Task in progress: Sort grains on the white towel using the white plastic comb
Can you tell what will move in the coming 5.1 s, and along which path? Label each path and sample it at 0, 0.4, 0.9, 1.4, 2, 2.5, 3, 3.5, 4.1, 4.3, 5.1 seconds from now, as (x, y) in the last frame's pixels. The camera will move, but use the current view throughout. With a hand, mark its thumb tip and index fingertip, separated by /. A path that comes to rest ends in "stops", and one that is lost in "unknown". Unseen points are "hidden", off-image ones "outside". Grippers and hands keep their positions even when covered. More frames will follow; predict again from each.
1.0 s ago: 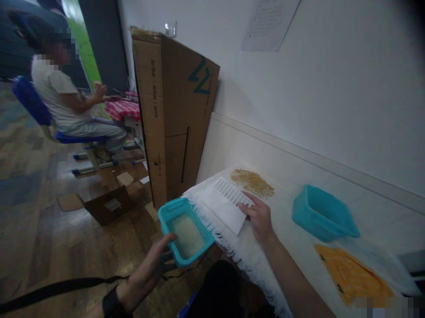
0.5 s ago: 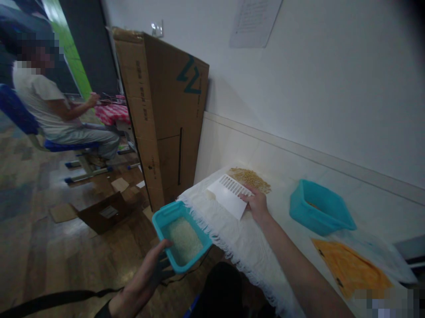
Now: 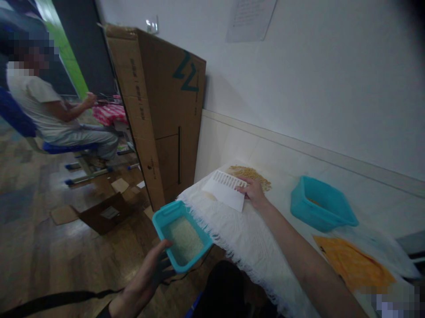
white plastic comb: (226, 190) (219, 187) (233, 193) (234, 218) (235, 200) (211, 223) (211, 215) (287, 217) (285, 215) (281, 205) (253, 208)
left hand: (173, 240)/(176, 243) (172, 241)/(175, 242) (174, 242)/(175, 244) (175, 245)/(177, 247) (177, 241)/(176, 244) (172, 242)/(172, 243) (174, 240)/(175, 241) (175, 241)/(177, 242) (177, 244)/(178, 245) (178, 244)/(178, 244) (180, 248)/(180, 252)
right hand: (236, 188)/(236, 178) (229, 186)/(229, 176) (242, 195)/(244, 184) (244, 218)/(248, 207) (244, 202)/(249, 192) (224, 218)/(227, 205) (223, 213)/(225, 202) (297, 222)/(306, 213) (298, 219)/(307, 211) (293, 210)/(301, 202) (264, 210)/(268, 201)

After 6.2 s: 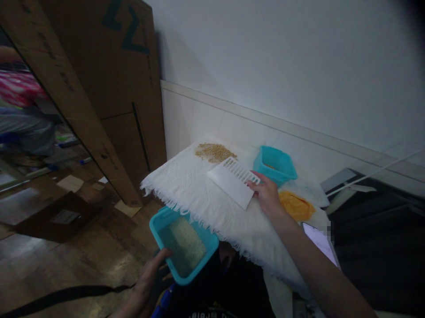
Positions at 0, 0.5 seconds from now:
white plastic comb: (233, 181) (235, 197)
teal container of rice: (183, 244) (192, 247)
left hand: (174, 247)/(174, 246) (182, 251)/(183, 249)
right hand: (245, 182)/(249, 172) (246, 200)/(251, 189)

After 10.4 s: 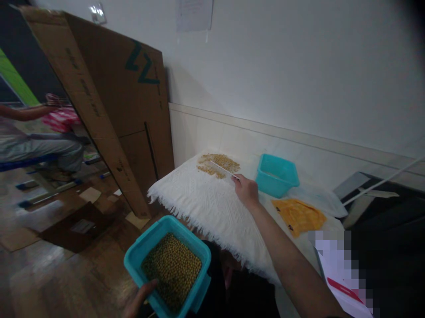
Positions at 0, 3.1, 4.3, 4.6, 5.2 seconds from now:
white plastic comb: (224, 170) (220, 181) (218, 184) (229, 187) (228, 196)
right hand: (234, 179)/(233, 177) (230, 190)/(229, 193) (227, 191)/(227, 194) (239, 192)/(241, 199) (239, 204)/(238, 207)

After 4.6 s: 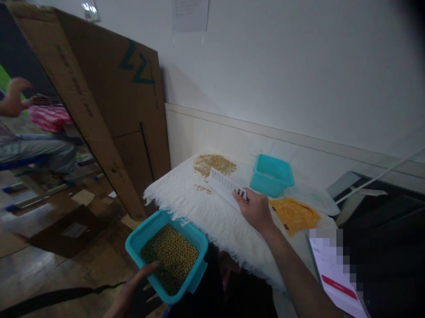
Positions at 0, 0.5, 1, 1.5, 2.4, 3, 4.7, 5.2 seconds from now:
white plastic comb: (226, 187) (225, 197) (221, 198) (214, 201) (202, 213) (221, 187) (217, 198) (217, 201)
teal container of soybeans: (167, 255) (167, 255) (169, 256) (170, 252) (172, 245) (171, 243) hidden (170, 243)
left hand: (156, 261)/(157, 258) (151, 265)/(157, 258) (151, 277)/(159, 261) unknown
right hand: (236, 192)/(237, 200) (235, 204)/(234, 208) (232, 205)/(230, 208) (227, 208)/(225, 209) (217, 216)/(213, 216) (230, 195)/(228, 196) (228, 205)/(227, 207) (226, 210)/(226, 213)

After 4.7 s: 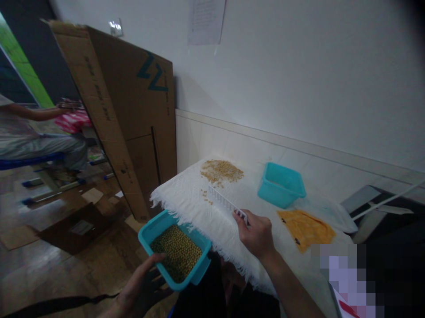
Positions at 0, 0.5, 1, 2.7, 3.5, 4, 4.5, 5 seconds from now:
white plastic comb: (225, 205) (224, 208) (220, 212) (219, 197) (213, 206) (207, 213) (202, 215) (218, 193)
right hand: (237, 213)/(234, 215) (234, 218)/(233, 221) (233, 220)/(231, 223) (231, 200)/(229, 201) (225, 208)/(222, 209) (220, 217)/(216, 218) (218, 218)/(215, 219) (229, 202)/(228, 202)

